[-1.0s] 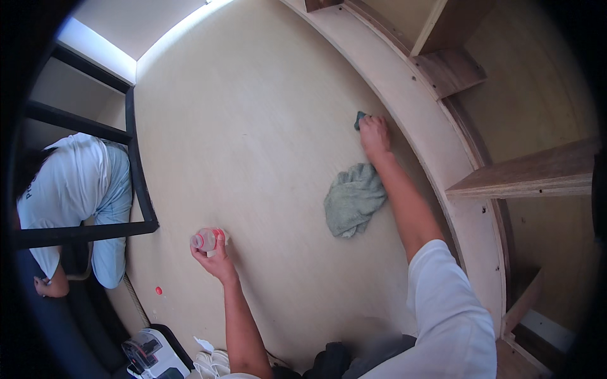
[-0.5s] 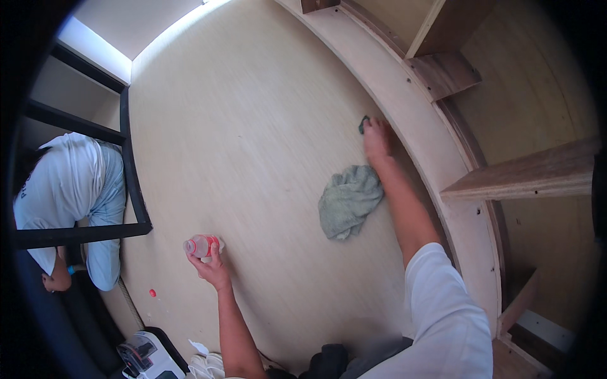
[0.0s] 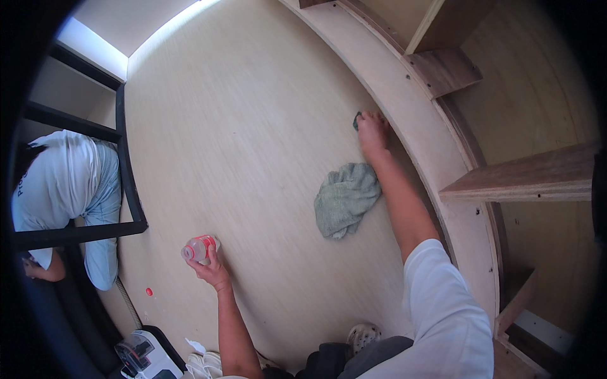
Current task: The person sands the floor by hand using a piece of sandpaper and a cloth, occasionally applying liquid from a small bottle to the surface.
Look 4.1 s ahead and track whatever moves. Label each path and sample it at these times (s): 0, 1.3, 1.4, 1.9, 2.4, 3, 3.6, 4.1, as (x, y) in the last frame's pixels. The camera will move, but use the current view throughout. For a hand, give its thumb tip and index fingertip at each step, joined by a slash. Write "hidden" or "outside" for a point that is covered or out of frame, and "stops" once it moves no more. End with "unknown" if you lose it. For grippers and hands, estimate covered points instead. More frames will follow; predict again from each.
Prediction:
dark green sanding pad: (360, 120) (364, 118) (362, 126) (360, 118) (359, 136) (349, 125) (359, 126) (353, 124)
small clear bottle with red label: (201, 248) (203, 246) (202, 250) (201, 248) (198, 253) (175, 327) (183, 323) (182, 322)
left hand: (209, 245)/(187, 247) (212, 244)/(188, 246) (211, 245)/(185, 249) (210, 245)/(187, 248) (209, 246)/(185, 249) (184, 315)/(172, 323) (184, 311)/(172, 321) (198, 324)/(186, 336)

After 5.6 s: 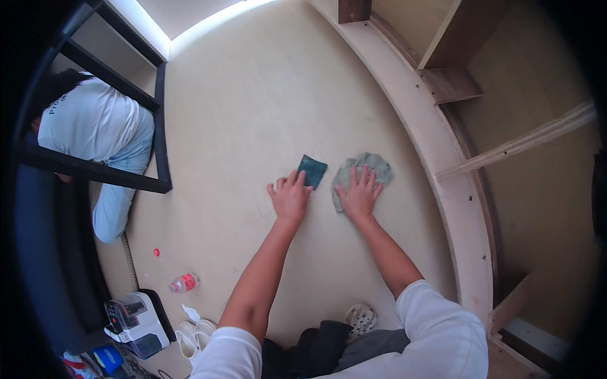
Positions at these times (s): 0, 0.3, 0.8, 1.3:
dark green sanding pad: (311, 171) (308, 174) (308, 174) (258, 178)
gray-green cloth: (362, 180) (409, 225) (366, 98) (371, 106)
left hand: (307, 193)/(297, 175) (293, 197)/(286, 175) (298, 204)/(304, 179) (263, 220)/(257, 185)
right hand: (345, 184)/(356, 170) (393, 222)/(410, 208) (352, 102)/(357, 89) (354, 102)/(361, 92)

